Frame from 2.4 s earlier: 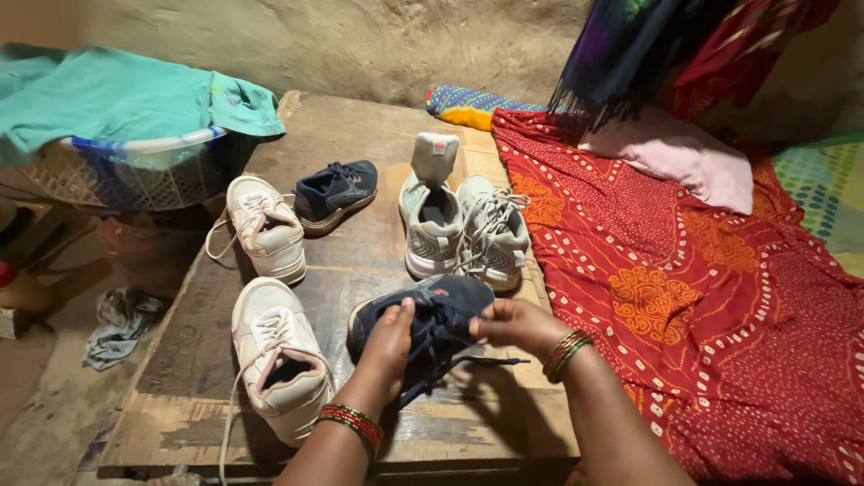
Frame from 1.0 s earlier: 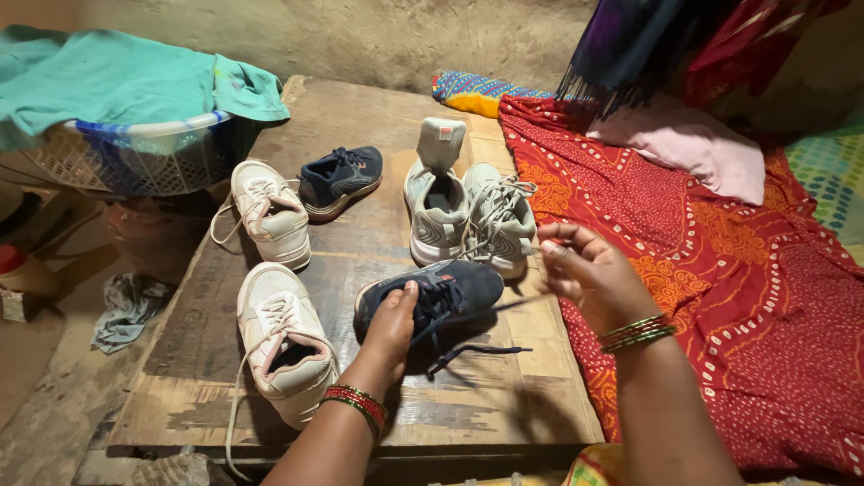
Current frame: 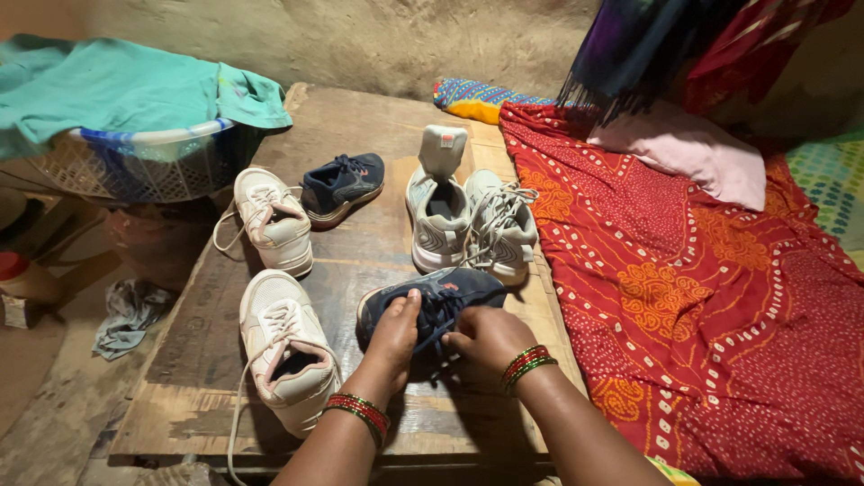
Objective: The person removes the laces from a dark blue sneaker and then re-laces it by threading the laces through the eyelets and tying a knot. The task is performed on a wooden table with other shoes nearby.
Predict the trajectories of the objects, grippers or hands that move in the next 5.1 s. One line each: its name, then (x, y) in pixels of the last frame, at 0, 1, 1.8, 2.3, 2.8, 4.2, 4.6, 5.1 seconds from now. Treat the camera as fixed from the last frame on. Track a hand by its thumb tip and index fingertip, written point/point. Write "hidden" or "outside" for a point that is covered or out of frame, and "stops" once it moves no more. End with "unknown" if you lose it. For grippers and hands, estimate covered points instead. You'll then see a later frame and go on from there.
dark blue shoelace: (444, 331) (429, 378) (441, 347) (437, 353) (438, 344) (468, 278) (466, 209) (434, 297)
right hand: (449, 339)/(466, 336) (466, 367)/(473, 368) (449, 316)/(454, 330) (464, 329)/(465, 326) (457, 318)/(460, 319) (505, 253)/(492, 253) (495, 91)/(483, 74) (452, 310)/(455, 305)

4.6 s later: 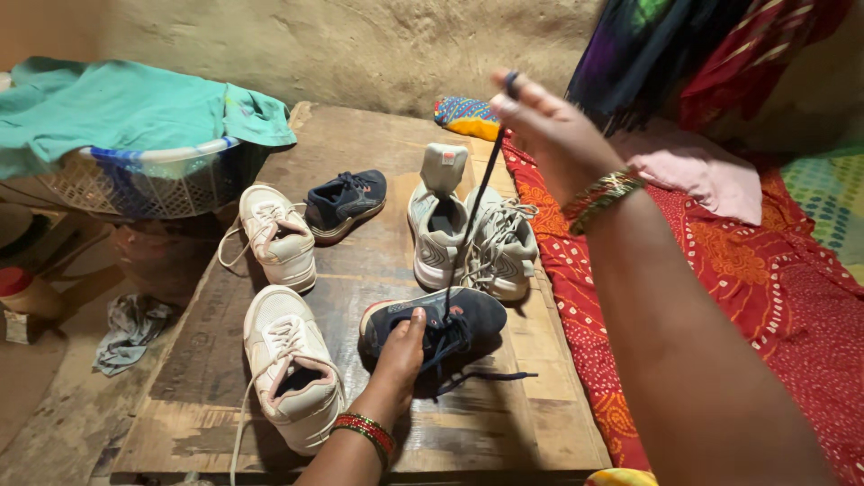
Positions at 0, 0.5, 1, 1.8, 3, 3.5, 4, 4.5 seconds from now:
dark blue shoelace: (468, 229) (436, 316) (436, 323) (436, 326) (438, 348) (437, 332) (438, 336) (435, 358)
left hand: (417, 311)/(429, 336) (415, 314)/(438, 329) (415, 312)/(432, 330) (404, 311)/(428, 322) (407, 308)/(427, 317) (406, 309)/(428, 318) (407, 310)/(428, 322) (405, 309)/(424, 316)
right hand: (497, 114)/(485, 96) (454, 329)/(458, 324) (450, 343)/(458, 342) (446, 363)/(463, 368) (451, 399)/(455, 392) (436, 356)/(453, 354) (443, 369)/(454, 367) (445, 439)/(452, 429)

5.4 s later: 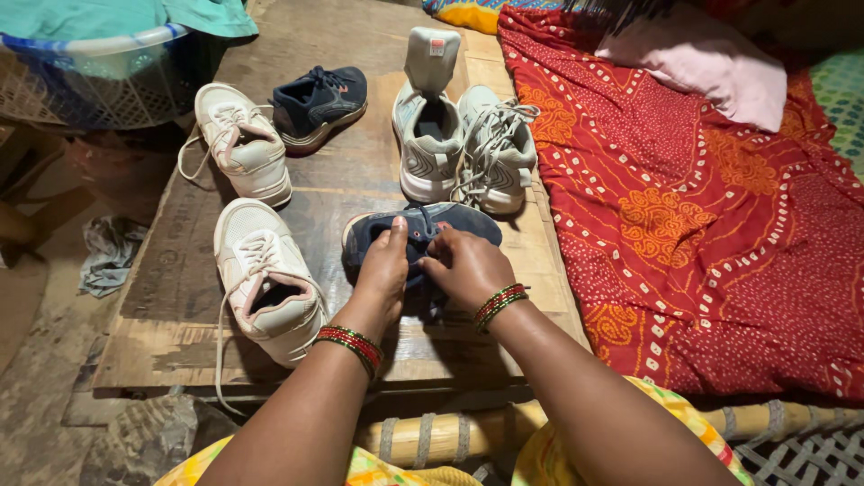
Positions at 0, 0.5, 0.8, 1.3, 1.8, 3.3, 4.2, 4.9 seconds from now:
dark blue shoelace: (429, 239) (425, 251) (422, 264) (425, 270) (426, 271) (427, 274) (429, 263) (424, 292)
right hand: (420, 263)/(437, 254) (432, 277)/(435, 271) (435, 318)/(436, 309) (420, 270)/(444, 269) (431, 263)/(443, 259) (433, 369)/(440, 363) (432, 262)/(443, 260) (434, 295)/(443, 289)

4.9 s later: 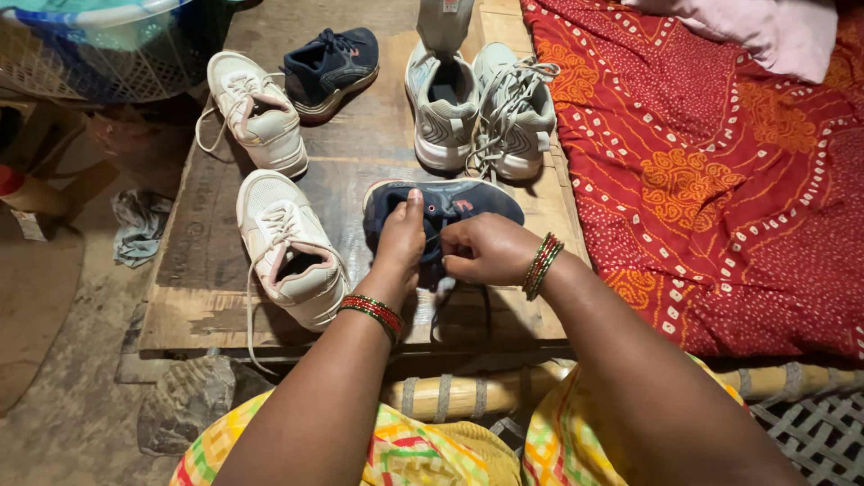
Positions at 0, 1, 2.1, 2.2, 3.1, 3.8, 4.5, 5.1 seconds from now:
dark blue sneaker: (440, 219) (442, 217) (428, 208) (423, 206) (427, 208) (431, 207) stops
dark blue shoelace: (440, 262) (440, 273) (442, 242) (439, 238) (447, 255) (445, 254) (441, 258) (452, 260)
left hand: (414, 192)/(431, 210) (430, 190)/(435, 222) (411, 186)/(414, 215) (408, 188)/(408, 218) (418, 190)/(424, 214) (425, 194)/(425, 221) stops
right hand: (450, 265)/(459, 259) (446, 224)/(464, 227) (415, 305)/(415, 291) (414, 306)/(416, 294) (451, 213)/(458, 207) (454, 206)/(457, 208) (452, 209)/(458, 214) (469, 198)/(465, 209)

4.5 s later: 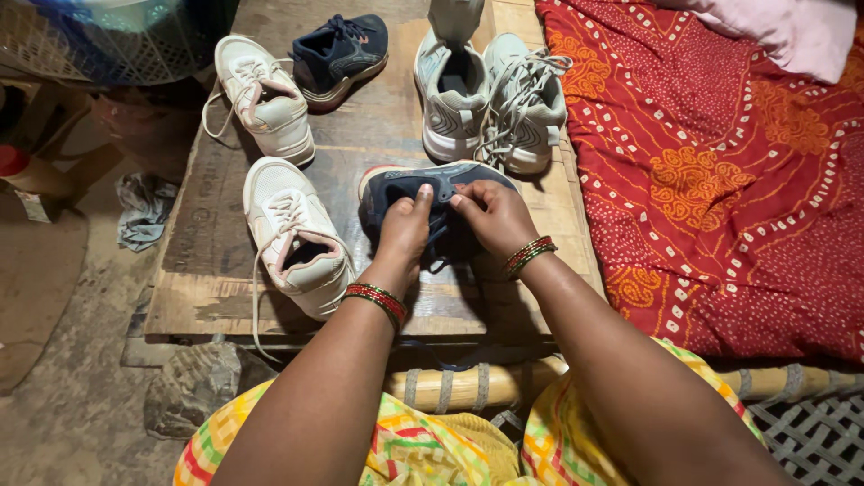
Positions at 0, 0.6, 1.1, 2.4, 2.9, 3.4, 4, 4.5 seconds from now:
dark blue shoelace: (443, 250) (454, 252) (451, 255) (453, 252) (451, 250) (465, 240) (467, 250) (441, 249)
right hand: (454, 200)/(460, 206) (472, 190)/(468, 201) (458, 221)/(466, 222) (466, 236)/(467, 229) (462, 225)/(465, 223) (526, 156)/(523, 162) (511, 187)/(527, 162) (447, 239)/(469, 235)

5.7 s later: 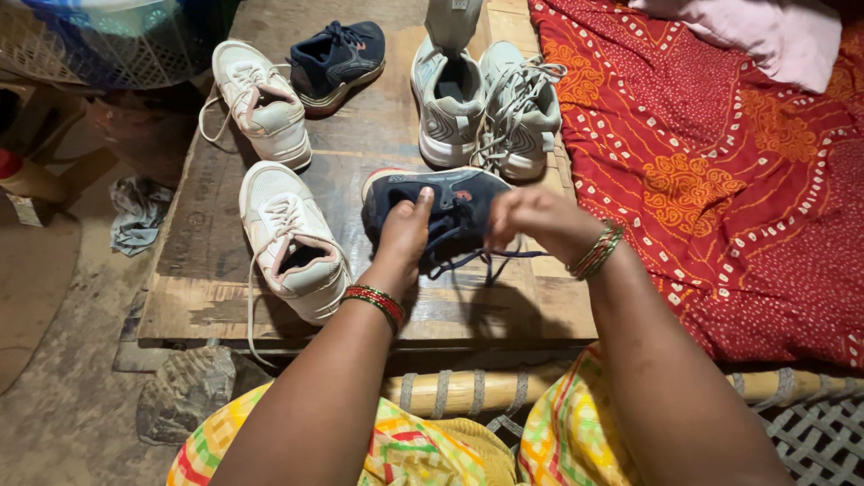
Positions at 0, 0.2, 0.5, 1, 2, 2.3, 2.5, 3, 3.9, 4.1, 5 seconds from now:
dark blue shoelace: (468, 252) (447, 265) (438, 272) (442, 254) (455, 256) (455, 264) (445, 288) (441, 290) (436, 279) stops
right hand: (503, 222)/(501, 234) (465, 275)/(483, 268) (442, 242)/(470, 262) (453, 242)/(465, 253) (461, 250)/(490, 258) (467, 263)/(482, 275) (451, 299)/(459, 313) (463, 216)/(475, 193) (477, 213)/(482, 217) (464, 215)/(470, 215) (470, 210)/(471, 215)

